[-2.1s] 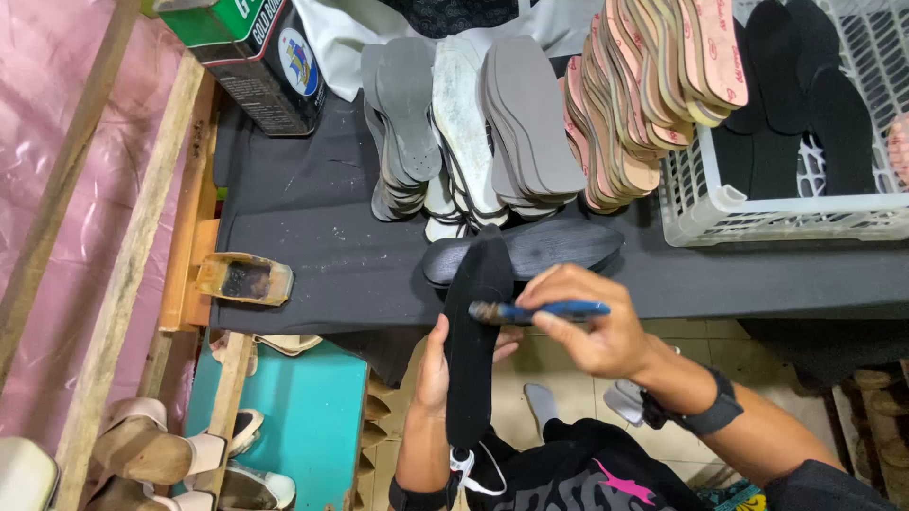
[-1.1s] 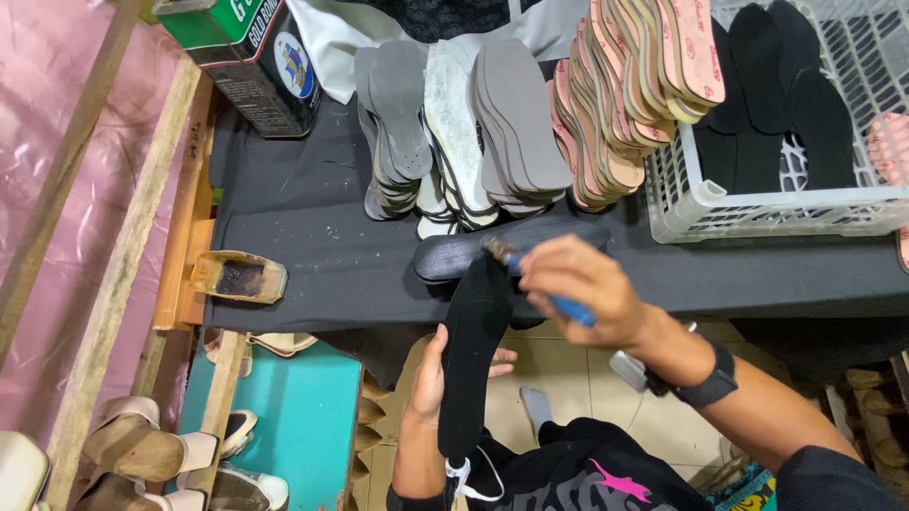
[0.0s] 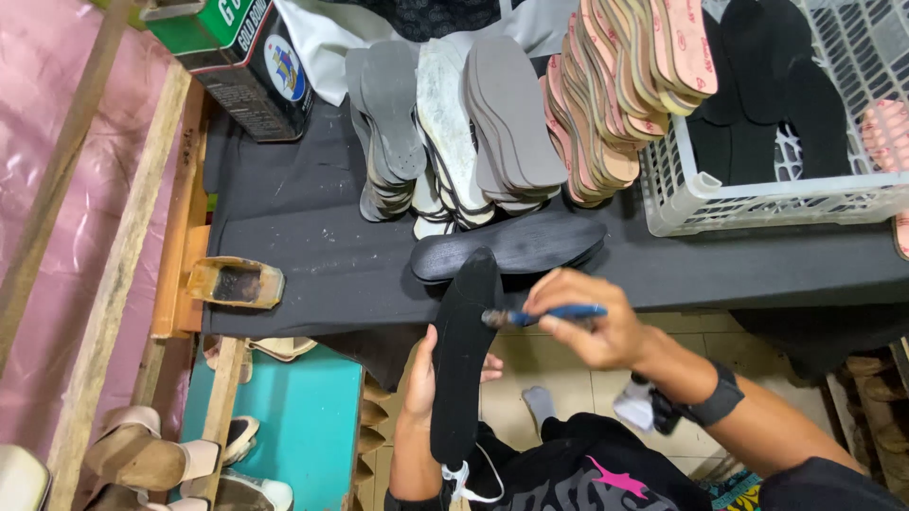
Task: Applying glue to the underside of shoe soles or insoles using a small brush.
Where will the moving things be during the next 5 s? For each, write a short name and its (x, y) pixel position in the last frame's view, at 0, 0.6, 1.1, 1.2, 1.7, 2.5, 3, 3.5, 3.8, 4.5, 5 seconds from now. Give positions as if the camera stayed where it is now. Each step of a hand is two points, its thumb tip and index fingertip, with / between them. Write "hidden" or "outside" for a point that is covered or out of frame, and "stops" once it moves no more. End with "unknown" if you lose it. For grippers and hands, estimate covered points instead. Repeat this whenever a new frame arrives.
blue-handled glue brush: (544, 314) (554, 313) (560, 296) (575, 264) (526, 293) (372, 286) (240, 353) (238, 294) stops
black insole: (462, 356) (465, 351) (474, 343) (479, 344) (474, 335) (348, 355) (248, 400) (218, 395) (212, 389) (375, 324) (700, 341)
left hand: (427, 326)/(481, 328) (431, 318)/(487, 326) (445, 312)/(496, 321) (453, 316)/(501, 323) (447, 311)/(492, 316) (321, 331)/(374, 328) (210, 388)/(252, 362) (181, 387)/(225, 360) (171, 381)/(219, 355) (343, 297)/(385, 288) (670, 286)/(713, 300)
right hand: (545, 324)/(537, 314) (550, 324)/(549, 313) (561, 302)/(557, 292) (575, 262)/(570, 253) (524, 296)/(523, 284) (352, 291)/(342, 282) (211, 363)/(198, 352) (232, 320)/(188, 308) (248, 346)/(202, 310) (414, 304)/(414, 277) (770, 318)/(772, 292)

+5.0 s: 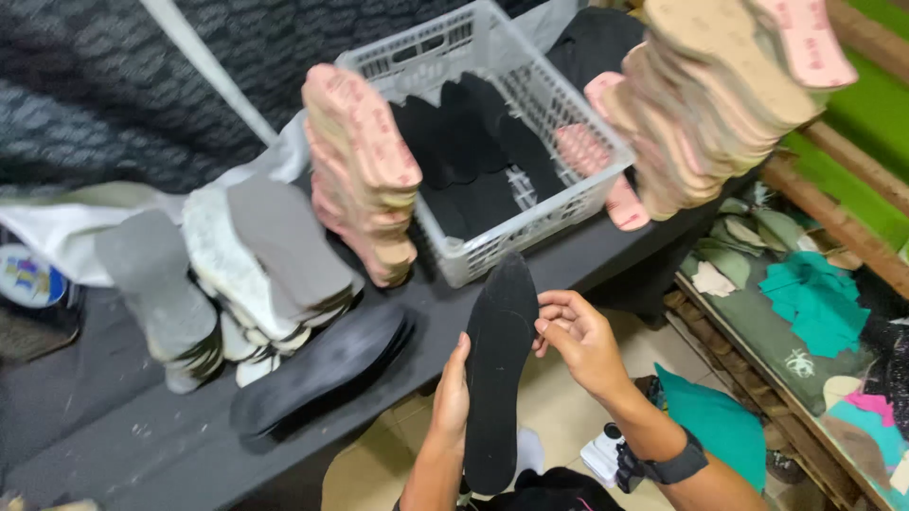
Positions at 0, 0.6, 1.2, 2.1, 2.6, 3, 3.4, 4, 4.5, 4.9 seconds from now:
black insole: (497, 372) (497, 305) (494, 37) (506, 126) (495, 121) stops
black insole: (324, 369) (324, 369) (324, 369) (324, 369) (324, 369) (324, 369) (324, 369) (324, 369) (339, 359) (335, 372)
left hand: (462, 336)/(500, 330) (452, 277)/(494, 266) (427, 273)/(440, 253) (406, 278)/(423, 268) (408, 275)/(424, 267) (363, 305)/(367, 295) (290, 387)/(265, 378) (296, 412)/(257, 383) (292, 418)/(245, 389) (284, 433)/(245, 432)
right hand: (541, 325)/(536, 302) (522, 309)/(509, 282) (512, 16)/(501, 8) (508, 103)/(512, 101) (466, 73)/(474, 72) (531, 25)/(512, 10) (473, 254)/(451, 235) (389, 339)/(391, 300) (388, 345)/(394, 298) (390, 330)/(396, 305)

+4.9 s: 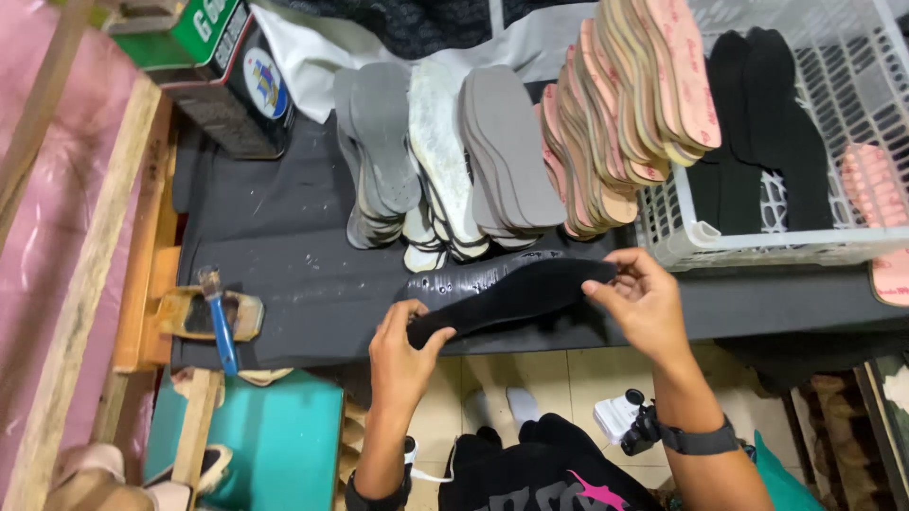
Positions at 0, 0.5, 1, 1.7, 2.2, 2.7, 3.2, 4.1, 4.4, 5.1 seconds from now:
blue-handled glue brush: (219, 321) (219, 321) (219, 321) (221, 320) (209, 336) (214, 336) (211, 336) (260, 308) (234, 337) (217, 411)
black insole: (511, 297) (358, 390) (181, 459) (161, 452) (166, 443) (171, 441) (172, 442) (168, 449) (199, 436) (233, 426)
left hand: (451, 329)/(421, 310) (363, 382)/(393, 365) (160, 443)/(187, 412) (144, 434)/(178, 405) (149, 423)/(182, 397) (153, 421)/(186, 395) (154, 420)/(189, 394) (114, 428)/(184, 389) (151, 415)/(226, 383) (176, 398)/(254, 359)
right hand: (590, 285)/(604, 263) (362, 319)/(360, 300) (228, 380)/(178, 356) (215, 356)/(172, 345) (172, 361)/(162, 353) (184, 362)/(174, 353) (178, 355)/(168, 348) (230, 316)/(227, 308) (197, 358)/(188, 350) (185, 450)/(160, 440)

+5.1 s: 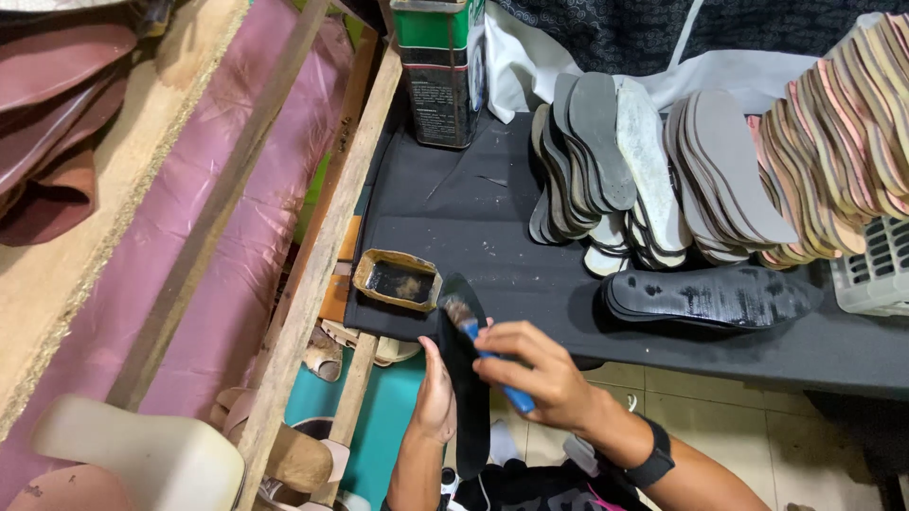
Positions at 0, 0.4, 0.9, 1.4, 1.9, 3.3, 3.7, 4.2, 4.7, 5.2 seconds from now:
blue-handled glue brush: (486, 353) (524, 369) (539, 327) (547, 380) (551, 424) (528, 451) (581, 355) (518, 402) (569, 323) (520, 454)
black insole: (467, 375) (480, 379) (492, 377) (485, 379) (481, 376) (476, 365) (483, 376) (476, 376) (489, 378) (474, 376)
left hand: (420, 338)/(476, 318) (405, 343)/(486, 320) (447, 330)/(516, 327) (440, 326)/(501, 320) (436, 324)/(494, 315) (429, 309)/(489, 300) (443, 311)/(515, 323) (439, 310)/(500, 309) (462, 311)/(521, 314) (438, 310)/(498, 311)
right hand: (486, 379)/(480, 364) (524, 389)/(524, 375) (549, 359)/(535, 342) (544, 407)/(543, 393) (551, 443)/(550, 433) (538, 489)/(525, 472) (581, 373)/(579, 367) (529, 430)/(513, 403) (557, 339)/(560, 331) (533, 491)/(519, 470)

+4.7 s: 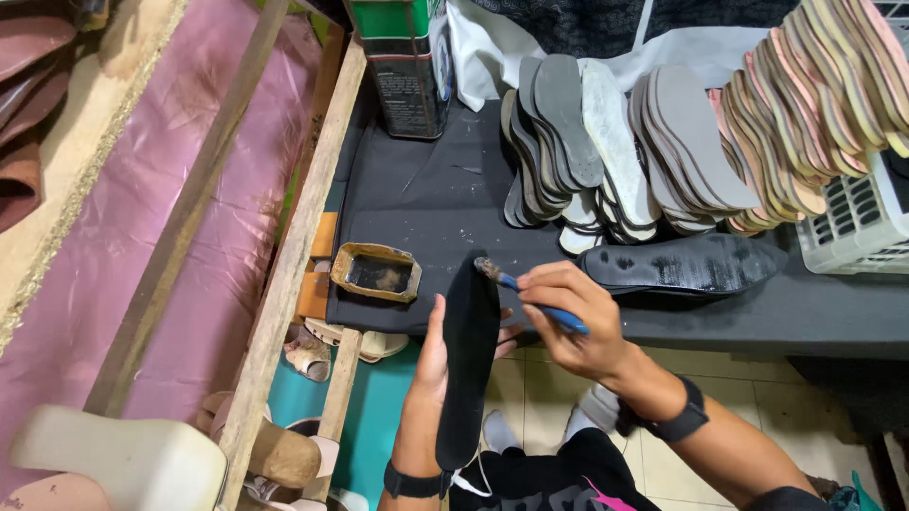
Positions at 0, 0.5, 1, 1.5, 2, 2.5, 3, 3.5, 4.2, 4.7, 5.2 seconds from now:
blue-handled glue brush: (531, 294) (491, 425) (515, 374) (621, 358) (769, 486) outside (822, 492) (846, 435) (805, 487) outside outside
black insole: (467, 359) (452, 359) (465, 354) (518, 337) (569, 330) (590, 336) (603, 334) (630, 332) (620, 333) (588, 343) (582, 345)
left hand: (436, 295)/(495, 295) (412, 296)/(473, 293) (427, 291)/(488, 293) (477, 274)/(544, 274) (529, 267)/(588, 263) (546, 276)/(607, 269) (558, 276)/(616, 266) (597, 271)/(652, 270) (590, 268)/(642, 272) (549, 281)/(603, 278) (540, 287)/(597, 280)
right hand: (521, 311)/(522, 302) (507, 460)/(492, 441) (519, 412)/(502, 387) (596, 367)/(597, 358) (712, 485)/(709, 479) outside/(742, 510) (753, 493)/(752, 487) (753, 428)/(768, 420) (728, 479)/(733, 476) outside outside

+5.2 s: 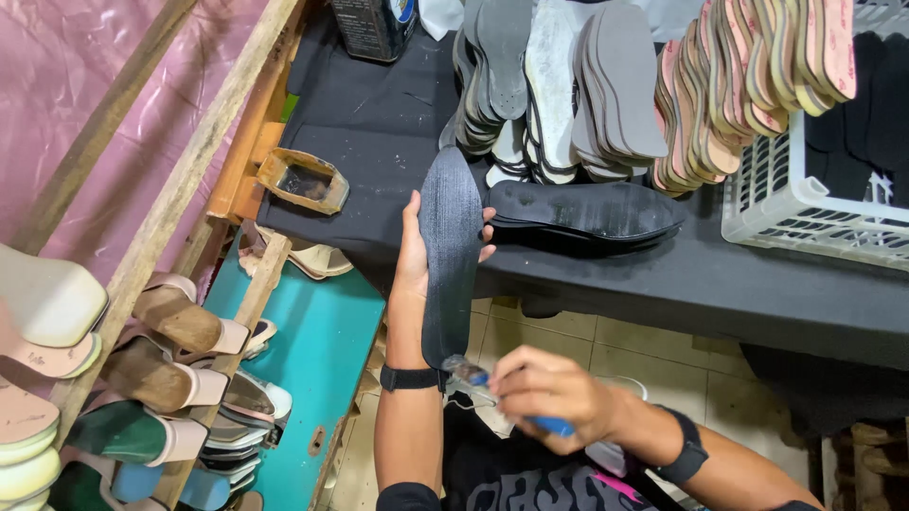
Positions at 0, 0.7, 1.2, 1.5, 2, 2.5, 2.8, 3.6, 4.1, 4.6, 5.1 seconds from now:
blue-handled glue brush: (508, 397) (474, 355) (439, 325) (371, 288) (296, 184) (260, 148) (264, 160) (309, 158) hidden hidden hidden
black insole: (450, 257) (447, 248) (404, 248) (361, 246) (285, 242) (260, 257) (261, 261) (444, 237) (778, 291) (852, 257) outside
left hand: (413, 192)/(477, 197) (410, 183)/(473, 190) (359, 189)/(419, 189) (315, 195)/(375, 188) (240, 194)/(303, 190) (218, 211)/(279, 207) (222, 216)/(283, 209) (418, 170)/(486, 186) (755, 201)/(839, 236) (836, 169)/(865, 187) (849, 153)/(875, 165)
right hand: (514, 417)/(504, 410) (473, 377)/(469, 367) (458, 352)/(454, 342) (408, 317)/(405, 311) (348, 203)/(346, 198) (297, 183)/(277, 164) (307, 225)/(279, 186) (500, 225)/(501, 197) (807, 308)/(810, 287) (900, 247)/(901, 222) outside

